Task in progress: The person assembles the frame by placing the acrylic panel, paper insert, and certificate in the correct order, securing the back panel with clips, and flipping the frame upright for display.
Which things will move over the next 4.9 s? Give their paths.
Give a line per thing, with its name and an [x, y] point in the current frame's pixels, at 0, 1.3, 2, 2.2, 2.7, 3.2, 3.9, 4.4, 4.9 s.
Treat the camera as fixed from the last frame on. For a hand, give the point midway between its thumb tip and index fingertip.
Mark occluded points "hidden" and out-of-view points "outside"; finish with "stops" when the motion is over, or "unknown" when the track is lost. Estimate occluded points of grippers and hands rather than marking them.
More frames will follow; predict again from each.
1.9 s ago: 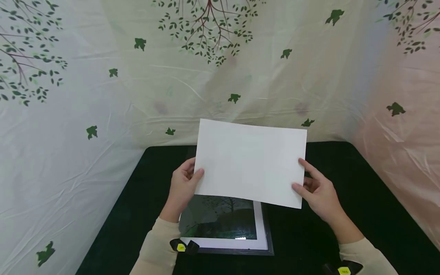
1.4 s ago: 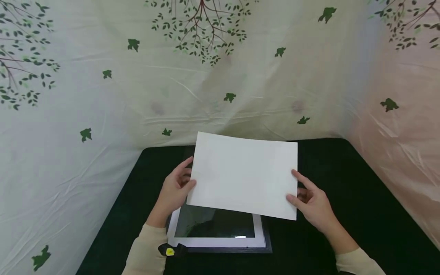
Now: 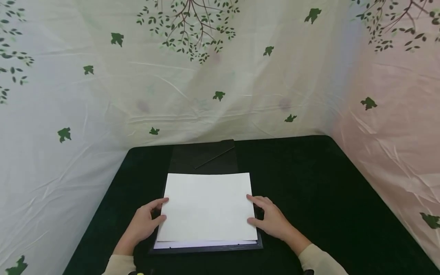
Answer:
left hand: [168, 207] [170, 212] [180, 215] [180, 216] [179, 217] [176, 212] [171, 172] [177, 170] [179, 173]

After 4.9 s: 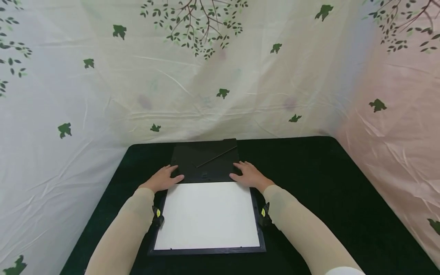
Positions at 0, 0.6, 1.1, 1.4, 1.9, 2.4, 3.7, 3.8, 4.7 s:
black back panel with stand: [206, 160] [206, 159] [207, 159] [207, 160] [214, 158] [226, 157] [226, 157] [225, 155] [228, 152]
left hand: [180, 171] [178, 169] [177, 170] [176, 171] [180, 175] [192, 172] [195, 164] [194, 162] [202, 166]

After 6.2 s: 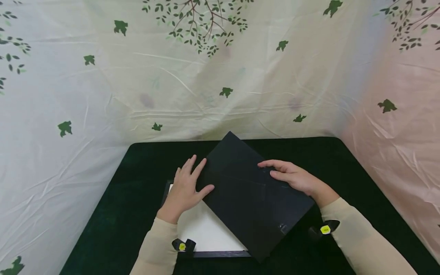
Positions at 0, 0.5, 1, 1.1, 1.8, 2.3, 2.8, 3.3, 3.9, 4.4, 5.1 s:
black back panel with stand: [249, 194] [246, 195] [243, 188] [239, 184] [222, 163] [221, 161] [223, 170] [222, 180] [217, 204] [213, 210] [211, 214]
left hand: [210, 172] [211, 173] [205, 168] [202, 167] [184, 158] [183, 158] [185, 166] [189, 190] [184, 221] [180, 227] [177, 231]
right hand: [266, 169] [260, 170] [265, 162] [271, 159] [265, 164] [260, 168] [263, 171] [263, 179] [255, 197] [251, 202] [249, 205]

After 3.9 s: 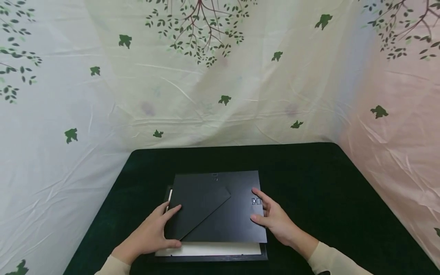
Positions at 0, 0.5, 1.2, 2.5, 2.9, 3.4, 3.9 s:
black back panel with stand: [216, 207] [212, 213] [210, 216] [211, 219] [210, 219] [210, 219] [212, 211]
left hand: [183, 224] [179, 230] [177, 234] [178, 234] [178, 234] [177, 233] [180, 225]
right hand: [252, 200] [249, 205] [247, 208] [250, 214] [250, 216] [250, 216] [254, 207]

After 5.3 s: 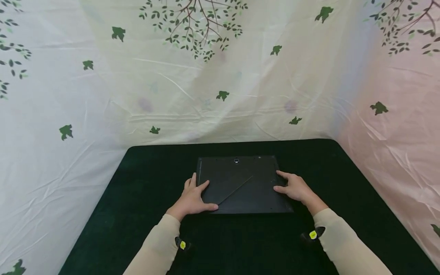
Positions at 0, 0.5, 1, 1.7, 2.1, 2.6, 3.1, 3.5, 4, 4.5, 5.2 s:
right hand: [276, 179] [276, 179] [277, 178] [277, 178] [273, 194] [270, 202] [270, 201] [270, 200] [269, 199] [269, 200] [258, 192]

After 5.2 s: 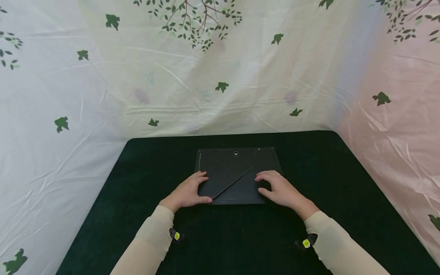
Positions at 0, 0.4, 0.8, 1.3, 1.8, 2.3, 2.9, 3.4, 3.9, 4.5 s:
left hand: [211, 188] [212, 179] [216, 168] [216, 155] [212, 184] [214, 187] [213, 188] [213, 187] [197, 178] [198, 181]
right hand: [258, 185] [240, 174] [239, 168] [243, 162] stops

